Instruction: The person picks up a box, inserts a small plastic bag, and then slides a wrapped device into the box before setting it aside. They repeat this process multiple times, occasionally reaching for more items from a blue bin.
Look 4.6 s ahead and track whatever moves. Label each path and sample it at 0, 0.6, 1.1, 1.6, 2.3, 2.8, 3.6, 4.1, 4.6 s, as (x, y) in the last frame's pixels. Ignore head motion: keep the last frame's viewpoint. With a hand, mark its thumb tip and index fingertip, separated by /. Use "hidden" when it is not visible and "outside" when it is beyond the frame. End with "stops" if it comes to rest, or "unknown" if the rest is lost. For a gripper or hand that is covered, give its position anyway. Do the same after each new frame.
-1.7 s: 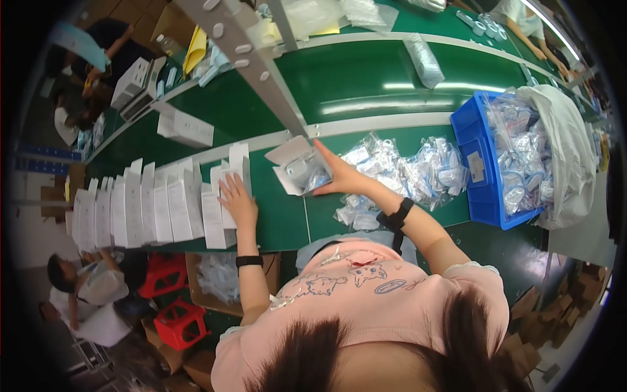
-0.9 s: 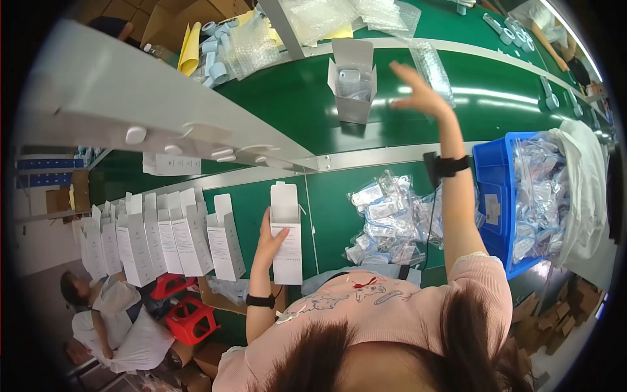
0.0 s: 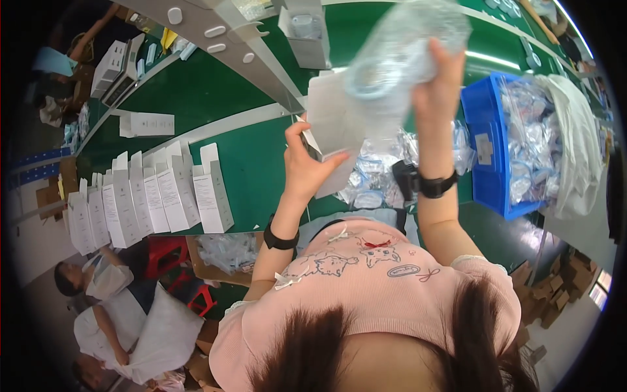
white cardboard box: (333, 132) (287, 128) (285, 153) (287, 152) (287, 153) (352, 90) (232, 85) stops
white cardboard box: (212, 194) (212, 194) (212, 194) (212, 194) (211, 189) (231, 187) (284, 181) (318, 142) (295, 127)
bubble-wrapped device: (402, 61) (297, 128) (292, 156) (290, 155) (288, 154) (351, 91) (308, 40) (308, 40) hidden
bubble-wrapped device: hidden hidden hidden hidden hidden (464, 37) (447, 44) (410, 46) (309, 100)
small plastic accessory bag: hidden hidden (363, 130) (291, 172) (304, 166) hidden hidden hidden hidden
left hand: (345, 157)/(309, 126) (319, 149)/(269, 143) (298, 163)/(283, 158) (279, 153)/(270, 155) (222, 169)/(202, 165) (239, 190)/(217, 171) (289, 176)/(266, 149) (330, 164)/(291, 138) (334, 146)/(287, 142)
right hand: (432, 41)/(443, 26) (354, 108)/(348, 88) (358, 130)/(349, 118) (311, 161)/(302, 157) (311, 173)/(302, 134) (349, 129)/(355, 81) (437, 30)/(441, 12) (426, 25)/(421, 11) (311, 115)/(321, 82)

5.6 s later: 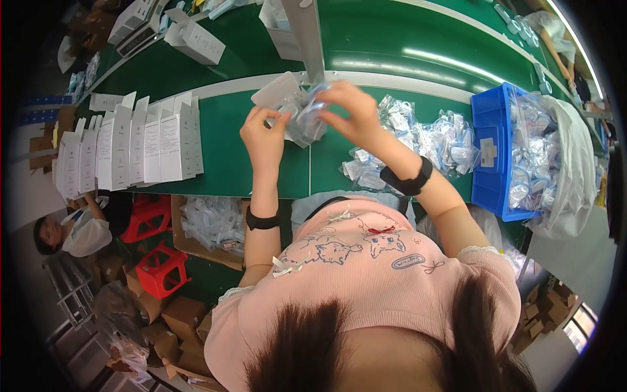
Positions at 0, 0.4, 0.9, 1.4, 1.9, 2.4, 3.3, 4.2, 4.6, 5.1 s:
white cardboard box: (291, 110) (292, 103) (333, 77) (418, 6) outside stops
white cardboard box: hidden (188, 135) (188, 135) (189, 135) (297, 129) (289, 135) (296, 150) (314, 131) (337, 113) (351, 110)
bubble-wrapped device: (292, 110) (311, 96) (330, 82) (411, 7) hidden hidden hidden hidden hidden hidden
bubble-wrapped device: hidden hidden hidden hidden hidden hidden hidden (467, 32) (456, 33) (433, 62)
small plastic accessory bag: (312, 110) (298, 111) hidden hidden hidden hidden hidden hidden hidden hidden
left hand: (288, 118)/(278, 120) (284, 115)/(275, 118) (262, 97)/(241, 87) (193, 147)/(179, 121) (302, 154)/(290, 124) (308, 125)/(288, 97) (310, 130)/(286, 103) (320, 137)/(301, 96) (333, 140)/(326, 96) (344, 144)/(344, 101)
right hand: (321, 113)/(320, 95) (309, 141)/(302, 125) (337, 120)/(343, 73) (399, 23)/(423, 13) (386, 97)/(397, 75) (368, 165)/(369, 134) (370, 155)/(369, 131) (408, 98)/(417, 79) (446, 35)/(459, 29) (425, 72)/(425, 54)

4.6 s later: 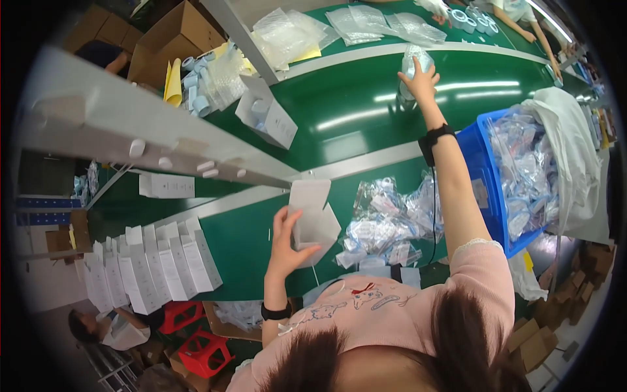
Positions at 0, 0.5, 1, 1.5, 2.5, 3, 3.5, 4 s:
white cardboard box: (313, 223) (326, 214) (322, 228) (333, 241) (302, 229) (296, 222) (306, 217) (350, 73)
white cardboard box: hidden hidden hidden hidden (198, 273) (198, 273) (196, 248) (267, 237)
bubble-wrapped device: (415, 71) (399, 119) (394, 119) (334, 291) (301, 255) (303, 243) (305, 231) (349, 72)
small plastic accessory bag: hidden hidden hidden hidden (364, 203) (298, 231) hidden hidden
left hand: (318, 246)/(299, 210) (329, 247)/(317, 208) (333, 243)/(308, 211) (345, 246)/(300, 224) (298, 235)/(290, 234) (287, 228)/(278, 223) (212, 256)/(193, 245) (287, 249)/(271, 226)
right hand: (407, 73)/(418, 60) (397, 126)/(392, 105) (416, 93)/(415, 83) (372, 221)/(352, 198) (368, 207)/(372, 199) (321, 251)/(306, 245) (327, 238)/(319, 185) (341, 92)/(370, 57)

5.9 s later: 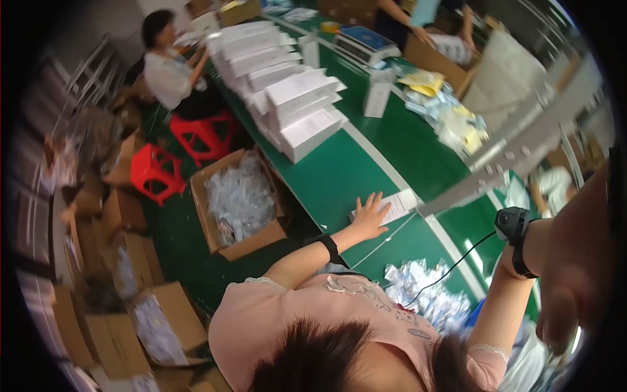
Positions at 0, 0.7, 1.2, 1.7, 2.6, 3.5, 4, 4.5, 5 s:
white cardboard box: (388, 209) (386, 212) (386, 212) (389, 213) (392, 213) (383, 221) (425, 206) (420, 208) (418, 207)
bubble-wrapped device: hidden (503, 255) (503, 255) (503, 255) (485, 250) (436, 228) (434, 206) (426, 214) (418, 206)
small plastic accessory bag: hidden hidden hidden hidden hidden hidden hidden (437, 280) (441, 222)
left hand: (384, 226)/(388, 200) (327, 201)/(311, 182) (360, 203)/(360, 181) (384, 231)/(399, 209) (378, 230)/(393, 209) (391, 223)/(394, 198) (413, 234)/(406, 201) (402, 225)/(408, 200) (405, 205)/(403, 200)
right hand: (578, 175)/(611, 171) (416, 218)/(407, 208) (380, 272)/(396, 258) (385, 273)/(394, 263) (497, 240)/(508, 254) (457, 235)/(457, 228) (429, 221)/(440, 211) (444, 278)/(449, 278) (449, 232)/(455, 228)

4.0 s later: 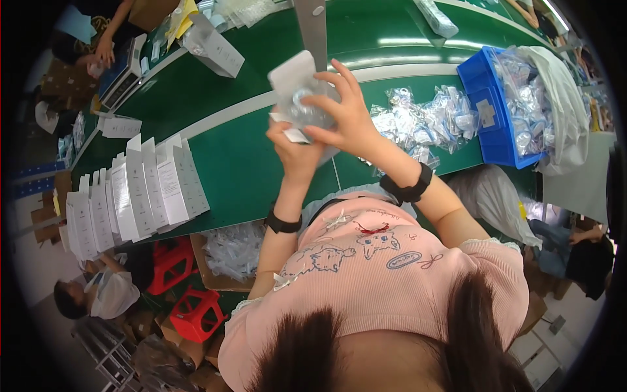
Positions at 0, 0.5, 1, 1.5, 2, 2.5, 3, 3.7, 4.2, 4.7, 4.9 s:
white cardboard box: (304, 103) (303, 108) (301, 110) (294, 105) (226, 57) (192, 81) stops
white cardboard box: hidden hidden hidden hidden hidden (131, 213) (288, 165) (301, 154) (318, 126) (322, 117) (295, 116)
bubble-wrapped device: (307, 101) (314, 110) (299, 114) (256, 81) (221, 56) (177, 67) (177, 67) hidden hidden hidden hidden
bubble-wrapped device: (436, 17) (436, 17) (436, 17) (436, 17) (436, 17) (382, 6) (381, 20) (374, 61) (354, 85) (343, 140) (309, 142)
small plastic accessory bag: hidden (401, 102) (335, 91) (301, 113) hidden hidden hidden hidden hidden hidden hidden
left hand: (333, 128)/(287, 122) (316, 134)/(287, 115) (293, 118)/(285, 119) (283, 109)/(276, 114) (225, 56)/(209, 56) (138, 178)/(109, 173) (314, 173)/(273, 150) (312, 156)/(280, 128) (339, 140)/(303, 126) (342, 142)/(305, 136) (324, 135)/(282, 136)
right hand: (326, 106)/(320, 86) (402, 95)/(405, 89) (356, 86)/(354, 76) (324, 130)/(315, 120) (362, 107)/(355, 102) (378, 25)/(377, 11) (372, 14)/(378, 1) (382, 68)/(367, 35) (351, 80)/(385, 49) (338, 132)/(332, 109) (380, 113)/(380, 95)

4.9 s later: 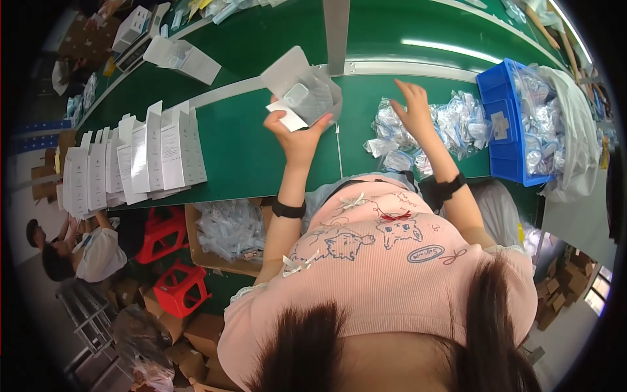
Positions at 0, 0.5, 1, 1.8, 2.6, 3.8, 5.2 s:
white cardboard box: (304, 93) (308, 100) (304, 95) (402, 49) (381, 2) stops
bubble-wrapped device: hidden hidden hidden (464, 22) (464, 22) (440, 19) (401, 86)
small plastic accessory bag: hidden (377, 96) (302, 102) hidden hidden hidden hidden
left hand: (330, 117)/(288, 110) (310, 113)/(297, 106) (291, 99)/(285, 101) (321, 154)/(308, 139) (339, 168)/(313, 141) (344, 171)/(316, 135) (289, 128)/(266, 107)
right hand: (390, 105)/(393, 87) (375, 99)/(379, 80) (316, 112)/(310, 99) (403, 67)/(409, 51) (399, 72)/(408, 50) (437, 24)/(453, 16) (428, 66)/(415, 58)

